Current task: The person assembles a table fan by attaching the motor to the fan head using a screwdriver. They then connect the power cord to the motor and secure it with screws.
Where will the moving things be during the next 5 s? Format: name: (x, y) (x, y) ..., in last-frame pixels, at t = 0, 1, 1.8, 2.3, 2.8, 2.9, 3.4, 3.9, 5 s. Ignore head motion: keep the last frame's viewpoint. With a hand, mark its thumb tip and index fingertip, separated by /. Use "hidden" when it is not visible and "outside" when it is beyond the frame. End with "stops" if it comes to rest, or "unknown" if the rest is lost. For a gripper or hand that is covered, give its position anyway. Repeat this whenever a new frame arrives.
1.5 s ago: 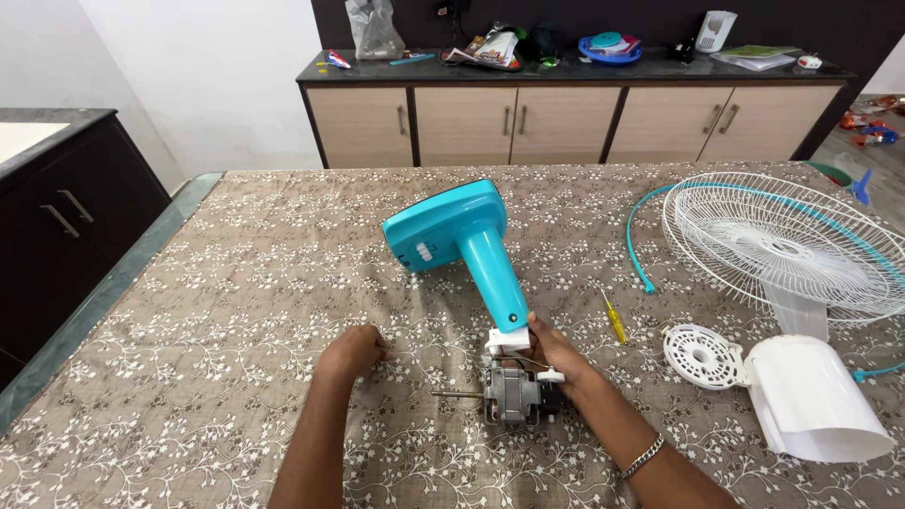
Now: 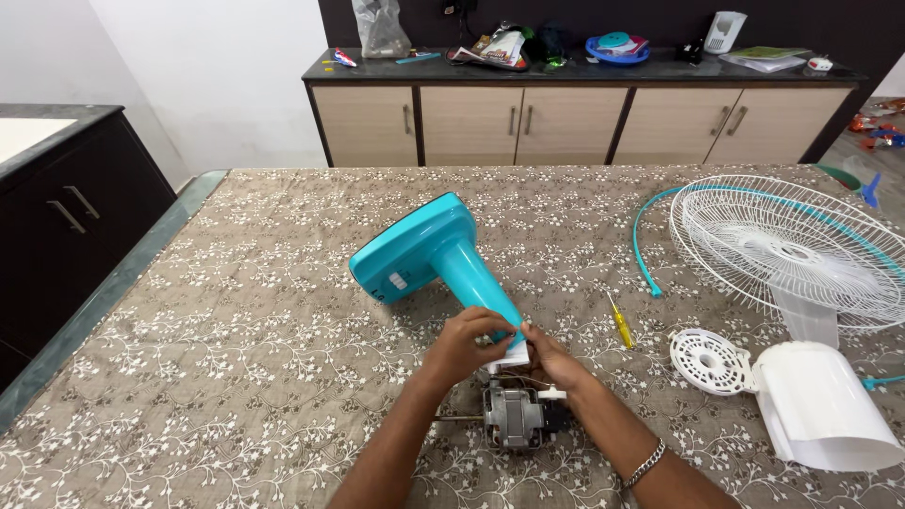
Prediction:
left hand: (508, 344)/(511, 328) (513, 346)/(513, 335) (515, 348)/(516, 312) (517, 347)/(517, 301) (517, 344)/(513, 298) (512, 335)/(513, 295) (509, 332)/(501, 281) stops

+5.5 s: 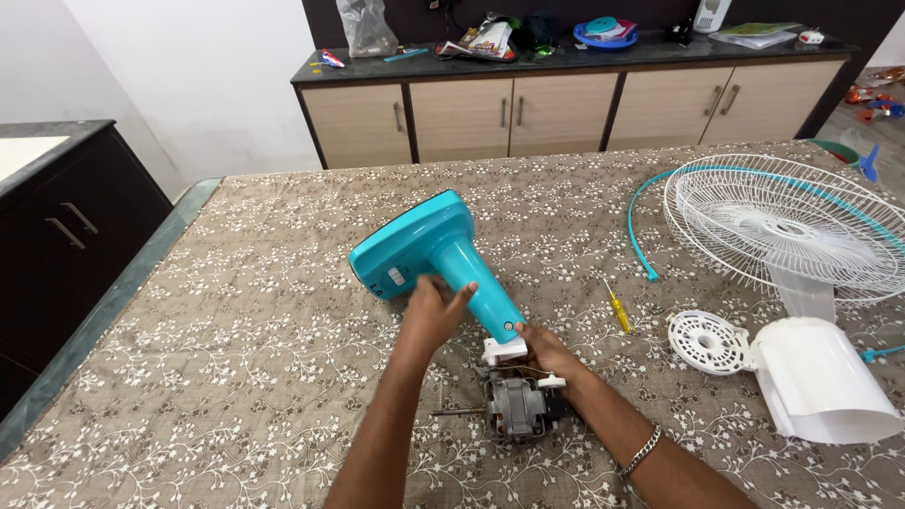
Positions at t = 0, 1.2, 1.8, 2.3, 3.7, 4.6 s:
teal fan stand with attached motor: (467, 273) (478, 248) (431, 300) (428, 306) (408, 325) (413, 318)
yellow screwdriver: (619, 308) (619, 308) (619, 308) (619, 308) (619, 308) (608, 289)
left hand: (477, 286)/(437, 280) (523, 278)/(534, 283) (461, 322)/(483, 303) (461, 322)/(473, 309) (462, 327)/(464, 323) (464, 329)/(465, 324)
right hand: (520, 321)/(505, 334) (533, 332)/(553, 309) (542, 317)/(564, 299) (555, 329)/(562, 328) (592, 304)/(607, 296) (609, 294)/(613, 283)

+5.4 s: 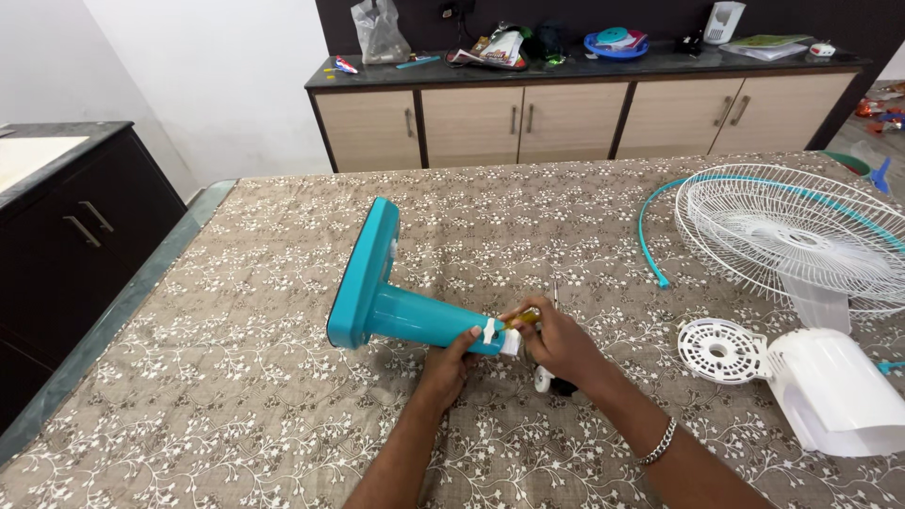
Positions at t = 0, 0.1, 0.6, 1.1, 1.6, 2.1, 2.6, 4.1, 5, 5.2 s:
right hand: (519, 323)/(521, 306) (520, 320)/(522, 304) (517, 318)/(507, 286) (519, 316)/(505, 293) (520, 324)/(506, 305) (506, 324)/(496, 306) (503, 338)/(494, 317) (515, 326)/(505, 308) (510, 334)/(503, 315) (506, 339)/(501, 315)

